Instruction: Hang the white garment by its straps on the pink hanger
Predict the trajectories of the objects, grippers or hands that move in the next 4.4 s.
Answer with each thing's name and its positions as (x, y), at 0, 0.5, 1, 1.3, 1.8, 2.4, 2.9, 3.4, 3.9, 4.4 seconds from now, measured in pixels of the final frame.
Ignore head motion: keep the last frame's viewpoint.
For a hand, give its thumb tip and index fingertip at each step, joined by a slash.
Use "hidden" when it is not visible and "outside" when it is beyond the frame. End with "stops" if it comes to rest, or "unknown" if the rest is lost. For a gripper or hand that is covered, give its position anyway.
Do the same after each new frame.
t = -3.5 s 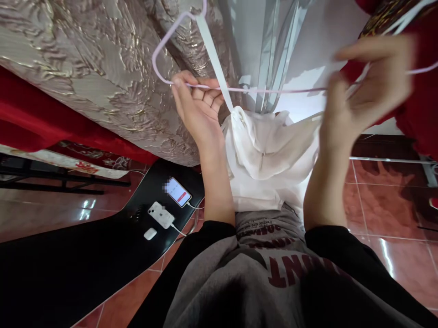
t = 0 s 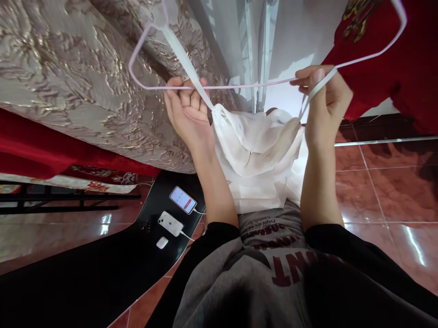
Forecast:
pink plastic hanger: (260, 85) (254, 91) (249, 85) (249, 95) (255, 96) (247, 90) (256, 95) stops
white garment with straps: (259, 159) (264, 156) (258, 160) (254, 163) (252, 161) (250, 164) (256, 163) (257, 161) (249, 163) (254, 163)
left hand: (165, 92)/(175, 84) (161, 92)/(165, 90) (177, 99)/(186, 92) (192, 110)/(207, 109) (137, 102)/(124, 68) (174, 93)/(188, 85) (173, 95)/(188, 99) (187, 92)/(201, 97) (153, 104)/(144, 79) (156, 52)/(169, 55)
right hand: (321, 74)/(297, 79) (356, 31)/(355, 12) unknown

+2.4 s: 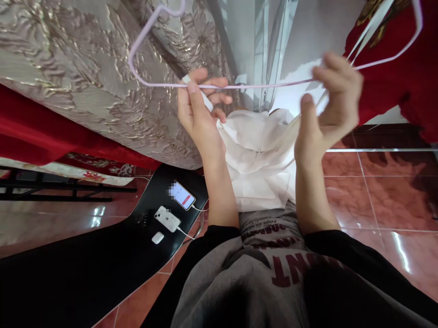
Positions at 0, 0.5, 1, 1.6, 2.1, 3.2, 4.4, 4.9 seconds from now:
pink plastic hanger: (264, 86) (271, 92) (273, 88) (277, 90) (273, 90) (268, 81) (259, 87) (267, 91)
white garment with straps: (259, 161) (266, 160) (267, 159) (259, 160) (263, 160) (264, 159) (260, 161) (264, 160)
left hand: (189, 83)/(204, 76) (187, 85)/(202, 90) (201, 83)/(215, 89) (165, 92)/(160, 64) (176, 37)/(186, 43) (208, 88)/(219, 87) (192, 83)/(208, 82) (200, 84)/(210, 89)
right hand: (314, 97)/(312, 75) (360, 45)/outside (361, 75)/(350, 58) (290, 89)/(285, 91) (277, 103)/(277, 89) (292, 80)/(287, 67) (286, 101)/(280, 81) (344, 57)/(337, 34)

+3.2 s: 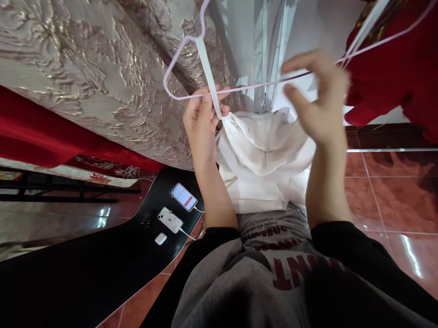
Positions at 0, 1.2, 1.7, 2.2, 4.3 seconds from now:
pink plastic hanger: (267, 84) (258, 90) (266, 94) (268, 92) (263, 85)
left hand: (208, 92)/(219, 91) (193, 88)/(208, 86) (201, 89)/(210, 94) (205, 90)/(215, 96) (209, 91)/(216, 92)
right hand: (290, 83)/(285, 70) (285, 104)/(279, 84) (342, 60)/(334, 37) (434, 67)/(415, 53) unknown

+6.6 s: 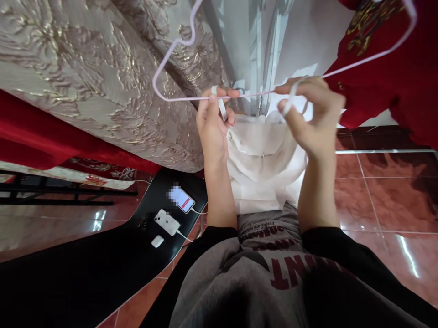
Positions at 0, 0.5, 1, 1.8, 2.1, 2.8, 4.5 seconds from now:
white garment with straps: (264, 164) (253, 162) (257, 163) (265, 162) (263, 162) (257, 162) (266, 163)
left hand: (214, 95)/(225, 98) (164, 100)/(144, 78) (192, 67)/(181, 65) (186, 90)/(201, 99) (197, 93)/(212, 94) (143, 96)/(148, 82) (217, 94)/(227, 99)
right hand: (284, 110)/(283, 95) (275, 104)/(272, 94) (273, 109)/(270, 97) (392, 34)/(392, 8) (297, 88)/(291, 77) (272, 109)/(266, 96) (382, 83)/(336, 79)

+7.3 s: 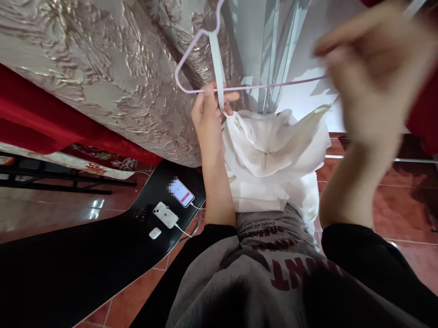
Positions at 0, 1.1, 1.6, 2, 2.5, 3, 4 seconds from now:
pink plastic hanger: (277, 85) (275, 91) (279, 94) (282, 93) (287, 95) (278, 96) (273, 87)
white garment with straps: (272, 161) (269, 162) (271, 163) (274, 161) (263, 161) (261, 163) (267, 162)
left hand: (205, 89)/(222, 90) (214, 82)/(226, 90) (213, 80)/(224, 88) (216, 83)/(226, 89) (176, 109)/(178, 100) (152, 32)/(161, 34) (212, 86)/(213, 86)
right hand: (323, 70)/(310, 55) (358, 87)/(388, 47) unknown

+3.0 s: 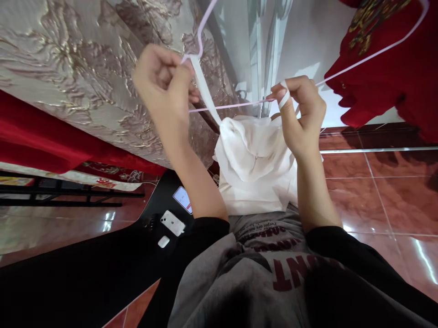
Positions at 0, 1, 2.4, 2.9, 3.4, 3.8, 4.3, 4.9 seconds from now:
pink plastic hanger: (264, 101) (259, 94) (255, 99) (249, 102) (263, 101) (260, 98) (267, 101) (266, 98)
white garment with straps: (256, 166) (262, 164) (259, 165) (261, 165) (269, 165) (259, 165) stops
left hand: (144, 59)/(153, 58) (202, 98)/(202, 99) (211, 95)/(223, 94) (207, 95)/(218, 97) (216, 95)/(225, 97) (176, 116)/(173, 100) (136, 95)/(130, 77) (162, 54)/(168, 56)
right hand: (281, 98)/(273, 98) (373, 29)/(354, 12) (320, 100)/(328, 75) (325, 104)/(312, 95) unknown

